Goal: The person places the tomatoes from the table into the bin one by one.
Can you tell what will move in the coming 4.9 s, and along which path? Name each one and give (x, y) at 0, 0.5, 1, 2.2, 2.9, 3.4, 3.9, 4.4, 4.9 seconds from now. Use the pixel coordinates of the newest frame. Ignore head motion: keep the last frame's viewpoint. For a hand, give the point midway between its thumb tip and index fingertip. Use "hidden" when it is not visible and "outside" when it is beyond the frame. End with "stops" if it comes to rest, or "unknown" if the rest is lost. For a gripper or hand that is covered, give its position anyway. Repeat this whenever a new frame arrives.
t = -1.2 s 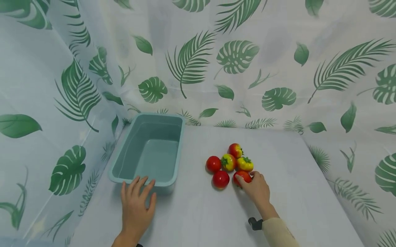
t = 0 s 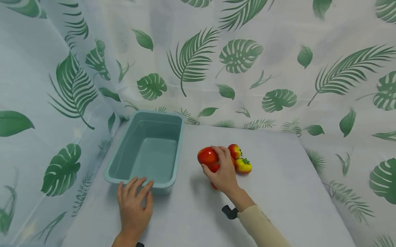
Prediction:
red and yellow tomato: (208, 156) (168, 147) (156, 151) (142, 173) stops
dark red tomato: (215, 185) (215, 185) (215, 185) (215, 185) (215, 185) (215, 185) (219, 179) (222, 182) (217, 174)
right hand: (213, 156) (174, 146) (162, 149) (177, 149) (231, 165) (233, 176) (224, 180) (228, 182) (223, 174)

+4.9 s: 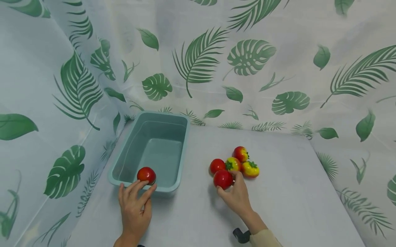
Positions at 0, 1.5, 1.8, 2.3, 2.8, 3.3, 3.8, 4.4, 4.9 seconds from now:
dark red tomato: (223, 179) (164, 148) (163, 150) (161, 154) (164, 167) stops
right hand: (229, 179) (174, 145) (171, 148) (169, 152) (184, 150) (221, 150) (222, 165) (217, 171) (220, 174)

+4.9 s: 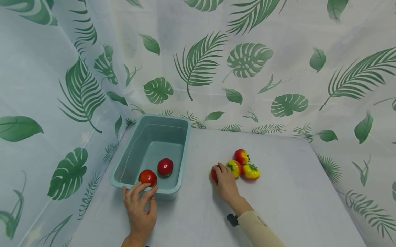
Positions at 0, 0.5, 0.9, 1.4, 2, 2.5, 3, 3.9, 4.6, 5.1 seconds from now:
red and yellow tomato: (216, 174) (215, 173) (212, 168) (202, 161) (181, 155) (167, 163) (164, 165) (162, 184) stops
right hand: (220, 175) (219, 172) (218, 166) (209, 158) (187, 154) (173, 163) (169, 164) (204, 153) (236, 165) (235, 169)

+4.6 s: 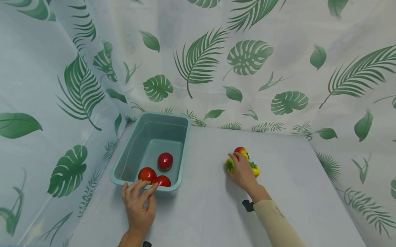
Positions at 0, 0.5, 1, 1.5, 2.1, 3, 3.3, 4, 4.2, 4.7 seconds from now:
red and yellow tomato: (231, 166) (231, 166) (231, 167) (226, 162) (207, 156) (165, 143) (160, 142) (165, 150) stops
right hand: (235, 163) (235, 167) (235, 167) (230, 162) (215, 155) (179, 142) (175, 140) (177, 140) (187, 137) (222, 139)

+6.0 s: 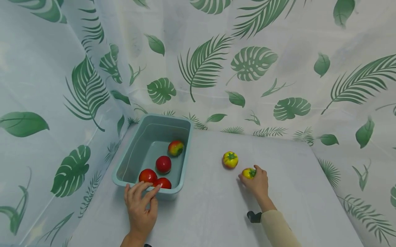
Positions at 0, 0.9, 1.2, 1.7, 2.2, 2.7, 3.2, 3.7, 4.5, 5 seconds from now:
red and yellow tomato: (250, 175) (250, 172) (242, 163) (221, 148) (204, 150) (190, 148) (174, 146) (169, 147) (166, 172) (166, 172)
right hand: (255, 171) (255, 171) (248, 162) (226, 147) (210, 149) (195, 147) (180, 145) (175, 145) (197, 141) (228, 143)

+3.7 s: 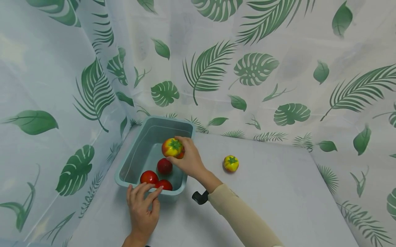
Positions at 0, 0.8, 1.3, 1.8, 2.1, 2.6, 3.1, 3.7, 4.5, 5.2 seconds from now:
red and yellow tomato: (173, 149) (169, 173) stops
red and yellow tomato: (231, 163) (231, 163) (231, 163) (231, 163) (231, 161) (231, 163) (230, 163) (217, 153) (194, 149) (179, 151)
right hand: (179, 147) (199, 143) (230, 146) (234, 155) (235, 157) (237, 161) (235, 161) (221, 153) (198, 149) (184, 151)

